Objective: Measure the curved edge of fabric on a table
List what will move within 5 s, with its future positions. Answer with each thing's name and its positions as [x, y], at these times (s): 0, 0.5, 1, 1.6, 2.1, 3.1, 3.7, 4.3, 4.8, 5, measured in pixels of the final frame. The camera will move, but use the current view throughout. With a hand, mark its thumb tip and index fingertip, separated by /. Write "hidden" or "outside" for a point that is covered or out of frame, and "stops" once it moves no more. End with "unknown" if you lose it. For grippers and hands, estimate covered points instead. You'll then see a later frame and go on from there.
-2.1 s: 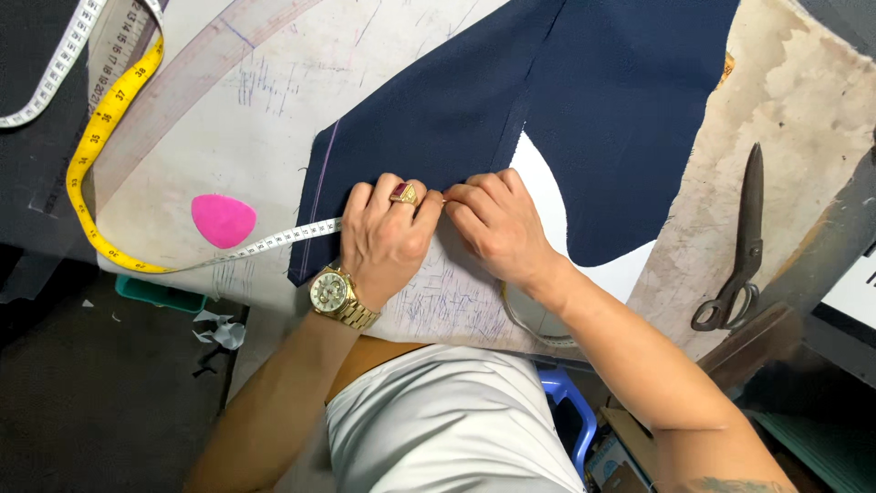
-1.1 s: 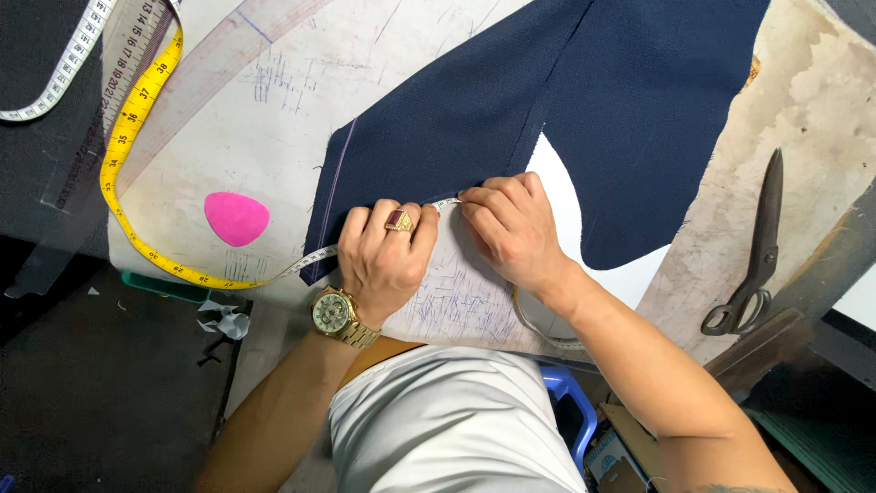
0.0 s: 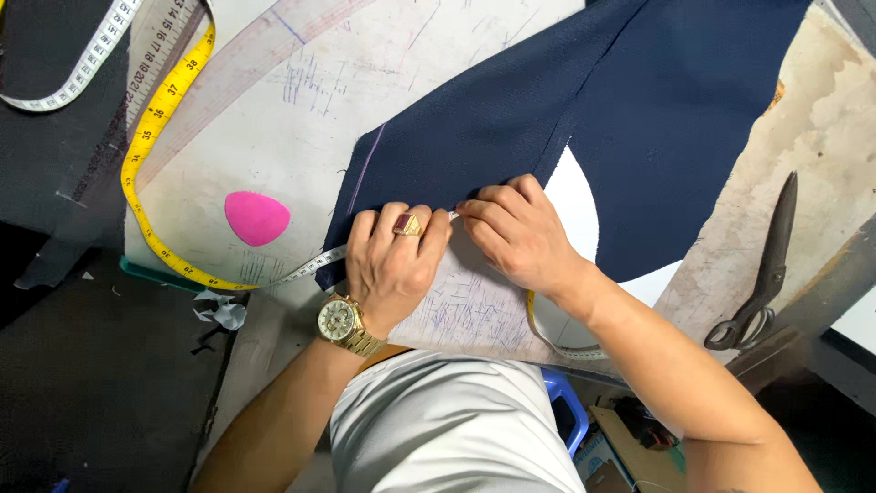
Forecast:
yellow and white measuring tape: [298, 273] [287, 302] [266, 279] [248, 278] [241, 275] [235, 276] [229, 283] stops
left hand: [446, 222]/[441, 216] [422, 230]/[417, 224] [420, 226]/[417, 225] [404, 244]/[400, 236] [394, 244]/[393, 239] [386, 254]/[384, 244] [364, 265]/[369, 263] [366, 260]/[367, 262] stops
right hand: [465, 219]/[466, 227] [461, 215]/[464, 225] [458, 213]/[461, 223] [430, 235]/[438, 237] [427, 233]/[436, 235] [406, 248]/[415, 248] [399, 245]/[412, 248] stops

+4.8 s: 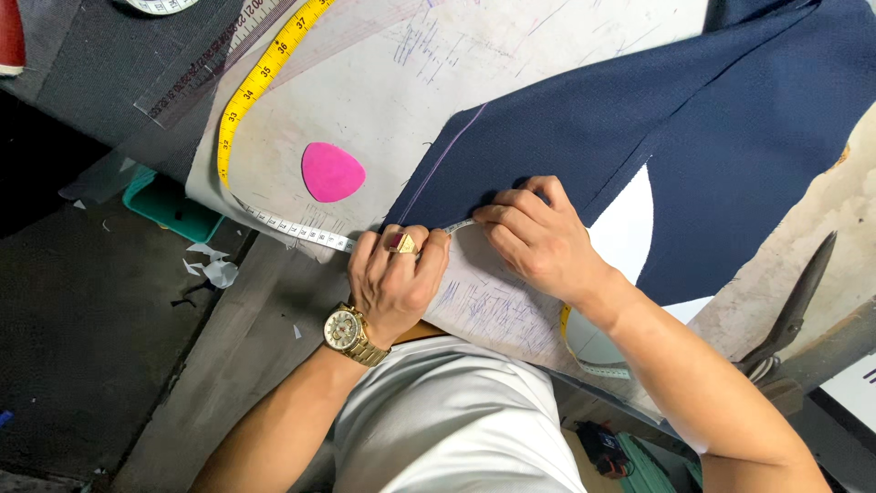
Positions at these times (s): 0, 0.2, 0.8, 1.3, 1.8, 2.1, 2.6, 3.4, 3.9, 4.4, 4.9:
yellow and white measuring tape: [305, 233] [305, 234] [301, 233] [288, 238] [288, 242] [288, 240] [284, 240] [274, 233] [281, 238] [288, 233] [284, 232]
left hand: [440, 234]/[437, 233] [440, 230]/[436, 233] [436, 239]/[432, 235] [409, 250]/[403, 246] [401, 251]/[404, 247] [403, 249]/[407, 246] [384, 261]/[376, 258] [368, 257]/[374, 257] [361, 266]/[368, 265] stops
right hand: [483, 225]/[486, 231] [483, 225]/[486, 229] [447, 241]/[457, 240] [446, 239]/[456, 241] [446, 238]/[458, 242] [425, 251]/[435, 253] [418, 254]/[434, 254] stops

